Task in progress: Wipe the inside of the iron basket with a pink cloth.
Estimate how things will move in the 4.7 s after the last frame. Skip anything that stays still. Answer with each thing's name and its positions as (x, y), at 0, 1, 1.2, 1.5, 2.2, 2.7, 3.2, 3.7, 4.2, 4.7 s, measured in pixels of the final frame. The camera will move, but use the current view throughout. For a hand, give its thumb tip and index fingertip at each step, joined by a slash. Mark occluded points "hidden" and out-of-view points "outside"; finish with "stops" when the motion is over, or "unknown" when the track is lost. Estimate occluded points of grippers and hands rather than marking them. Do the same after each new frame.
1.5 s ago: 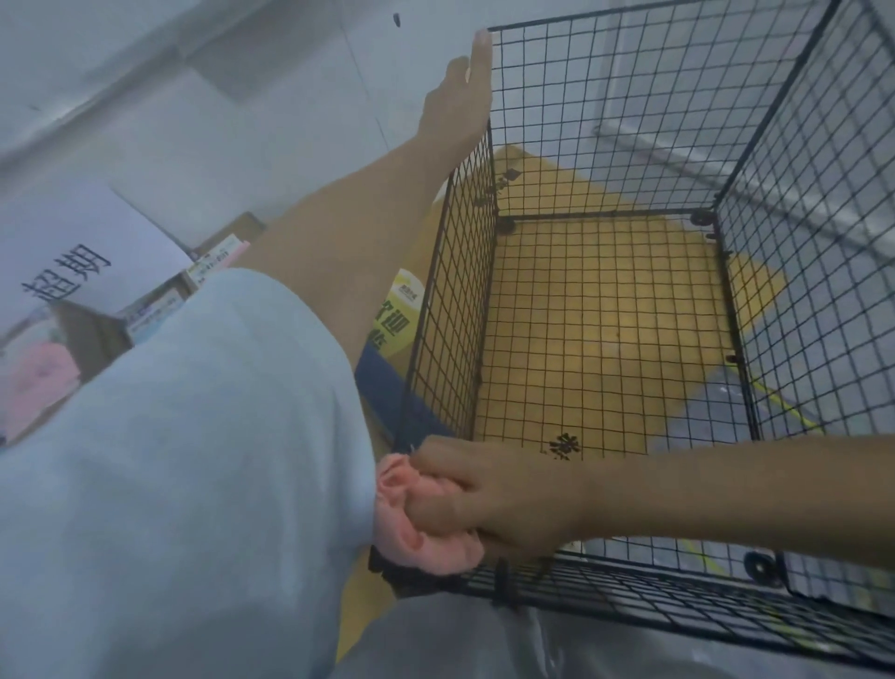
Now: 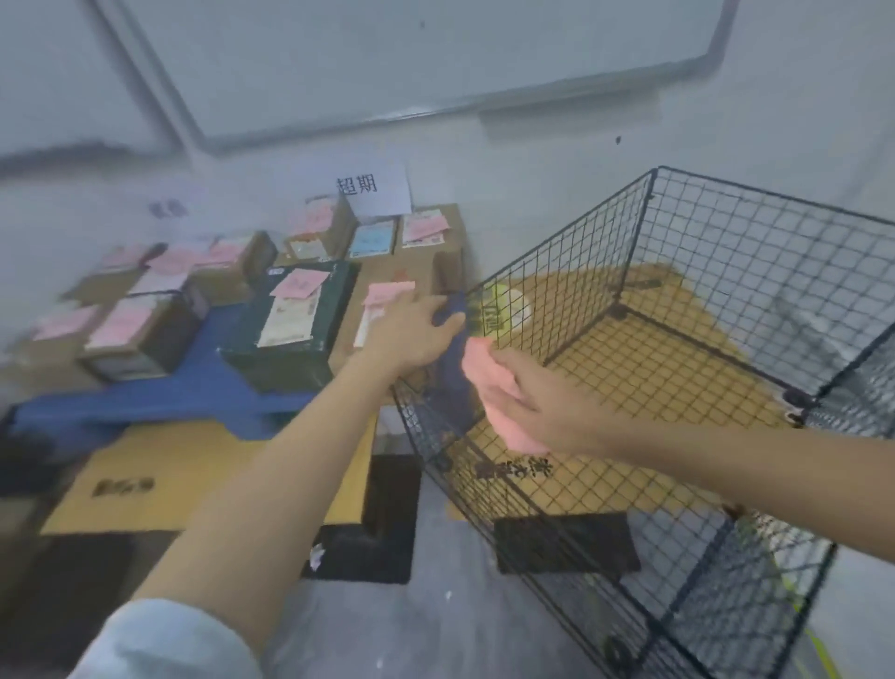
black wire basket: (657, 420) (624, 406) (616, 417) (610, 413) (606, 419) (620, 411) (631, 406) (625, 405) (616, 405) (633, 401)
pink cloth: (499, 395) (448, 459) (443, 461) (443, 459) (453, 480) (520, 542) (602, 630) (474, 441) (442, 441) (551, 544)
left hand: (461, 314)/(443, 295) (438, 381)/(373, 331) (441, 384)/(374, 331) (446, 378)/(376, 328) (455, 331)/(375, 327) (466, 334)/(376, 326) (467, 330)/(376, 325) (440, 321)/(379, 327) (429, 318)/(378, 326) (432, 318)/(387, 332)
right hand: (488, 387)/(480, 347) (445, 465)/(422, 448) (439, 473)/(417, 446) (439, 469)/(415, 443) (446, 476)/(431, 456) (509, 540)/(473, 500) (596, 646)/(549, 612) (479, 450)/(454, 426) (435, 441)/(412, 434) (552, 554)/(528, 541)

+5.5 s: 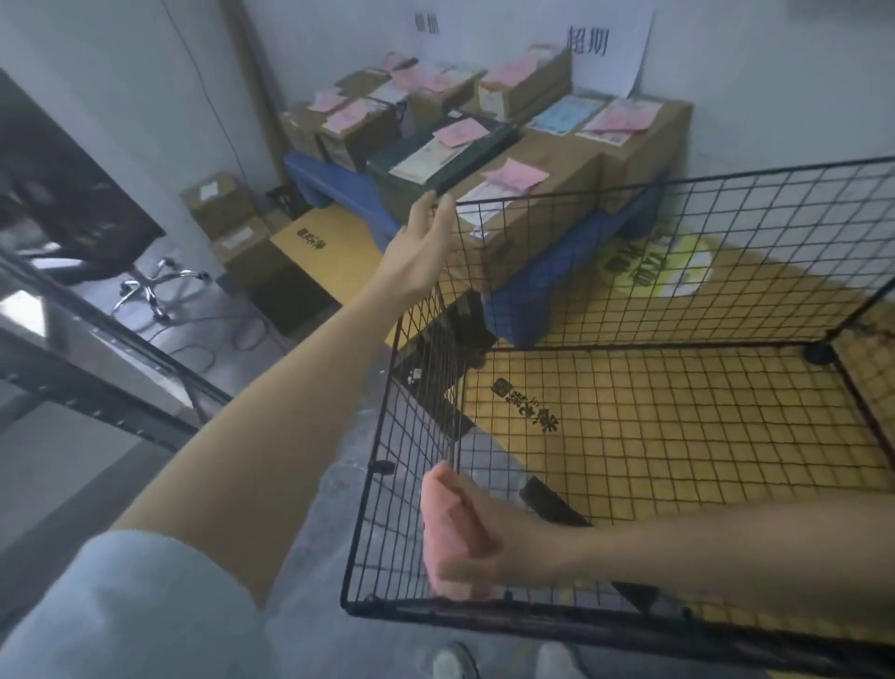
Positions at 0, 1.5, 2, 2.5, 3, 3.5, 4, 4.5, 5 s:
black wire basket: (636, 420) (633, 424) (636, 423) (622, 410) (640, 420) (641, 415) (638, 413) (680, 438) (686, 435)
pink cloth: (452, 535) (431, 496) (475, 389) (439, 256) (423, 436) (413, 499) (452, 506) (544, 517) (509, 575)
left hand: (450, 194)/(435, 189) (442, 211)/(430, 202) (415, 196)/(411, 199) (405, 184)/(449, 227) (423, 174)/(426, 196) (422, 186)/(422, 202) (445, 202)/(416, 208) (425, 429)/(366, 405) (446, 460)/(373, 417)
right hand: (429, 568)/(422, 478) (404, 512)/(400, 441) (461, 401)/(469, 317) (434, 273)/(427, 214) (405, 461)/(391, 406) (371, 539)/(378, 439) (430, 556)/(412, 446) (546, 580)/(489, 495) (473, 580)/(479, 583)

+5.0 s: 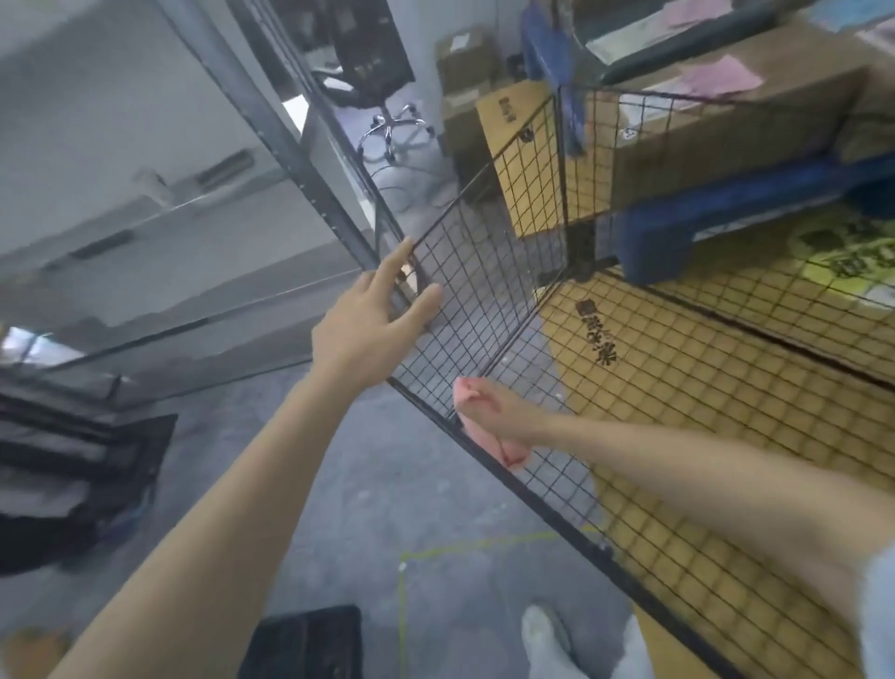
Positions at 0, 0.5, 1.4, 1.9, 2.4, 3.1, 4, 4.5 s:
black wire basket: (671, 385) (657, 367) (793, 459) (797, 475) (773, 473) (753, 436) (837, 499) (807, 482)
pink cloth: (484, 423) (465, 423) (649, 585) (644, 536) (639, 486) (455, 411) hidden hidden
left hand: (439, 282)/(414, 233) (439, 271)/(417, 231) (454, 274)/(435, 235) (452, 275)/(435, 235) (441, 267)/(439, 236) (445, 263)/(443, 234) (471, 267)/(456, 235) unknown
right hand: (455, 407)/(461, 413) (450, 408)/(450, 407) (630, 585)/(612, 563) unknown

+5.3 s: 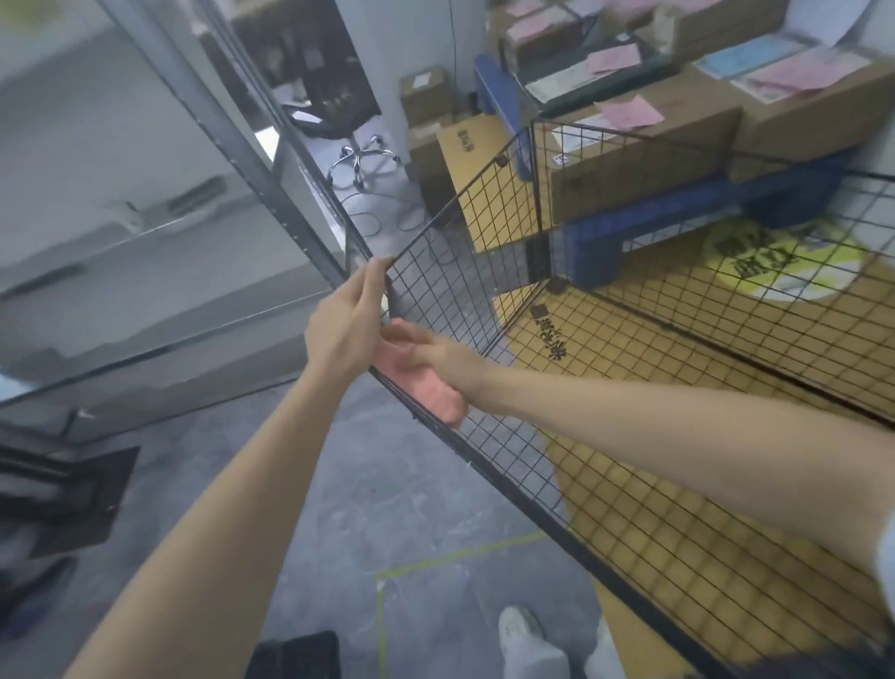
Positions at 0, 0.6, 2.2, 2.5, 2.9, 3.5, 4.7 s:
black wire basket: (657, 406) (713, 435) (706, 434) (705, 434) (741, 453) (783, 455) (741, 450)
pink cloth: (418, 378) (487, 442) outside outside outside (875, 624) outside
left hand: (375, 257)/(397, 256) (402, 259)/(398, 252) (383, 265)/(354, 277) (407, 282)/(352, 274) (516, 390)/(420, 352) (598, 474)/(473, 412) (587, 444)/(462, 380)
right hand: (390, 352)/(370, 339) (460, 419)/(448, 417) outside outside (844, 673)/(767, 665) (832, 630)/(767, 636) outside

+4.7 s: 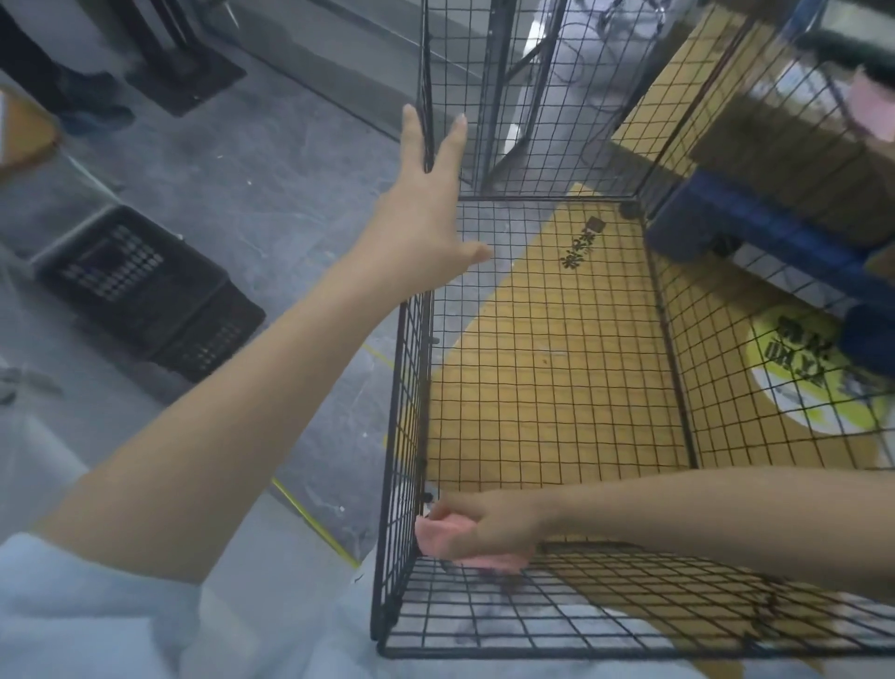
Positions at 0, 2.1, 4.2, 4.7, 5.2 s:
black wire basket: (580, 357) (616, 353) (640, 376) (641, 382) (643, 375)
pink cloth: (461, 542) (481, 565) hidden hidden (709, 401)
left hand: (493, 249)/(460, 110) (513, 306)/(486, 112) (512, 301)/(491, 108) (519, 301)/(495, 105) (544, 249)/(480, 105)

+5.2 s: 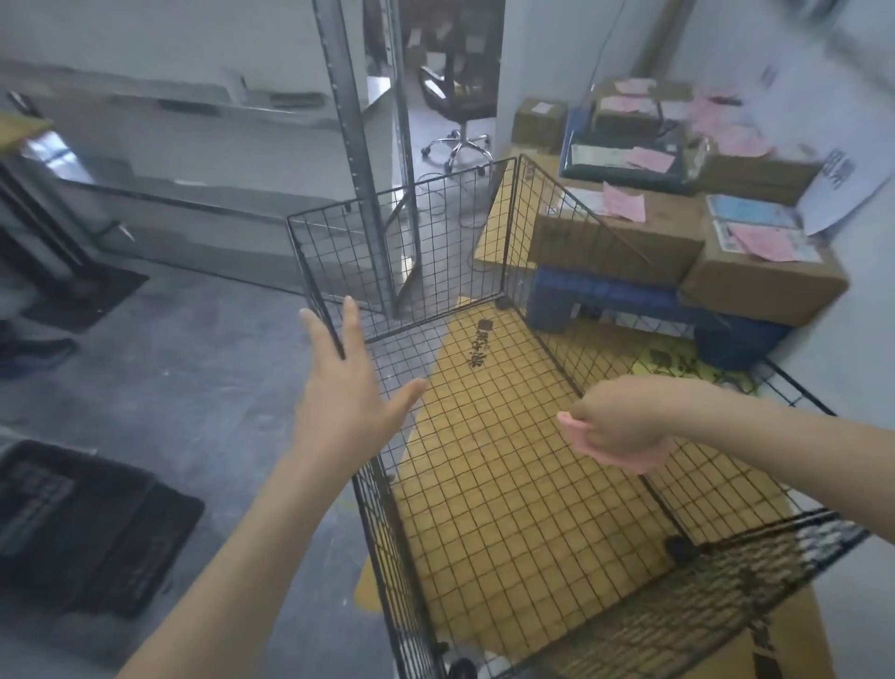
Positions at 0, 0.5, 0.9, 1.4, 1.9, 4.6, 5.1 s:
black wire basket: (538, 448) (531, 408) (533, 392) (445, 352) (462, 301) hidden hidden
pink cloth: (608, 447) (541, 422) (543, 411) (488, 343) (450, 272) hidden hidden
left hand: (429, 376)/(347, 292) (361, 226)/(328, 168) (377, 215)/(379, 185) (424, 233)/(478, 165) (460, 179)/(517, 154) unknown
right hand: (571, 422)/(591, 438) (507, 381)/(509, 388) (520, 369)/(527, 334) (482, 306)/(490, 322) (452, 237)/(483, 247) unknown

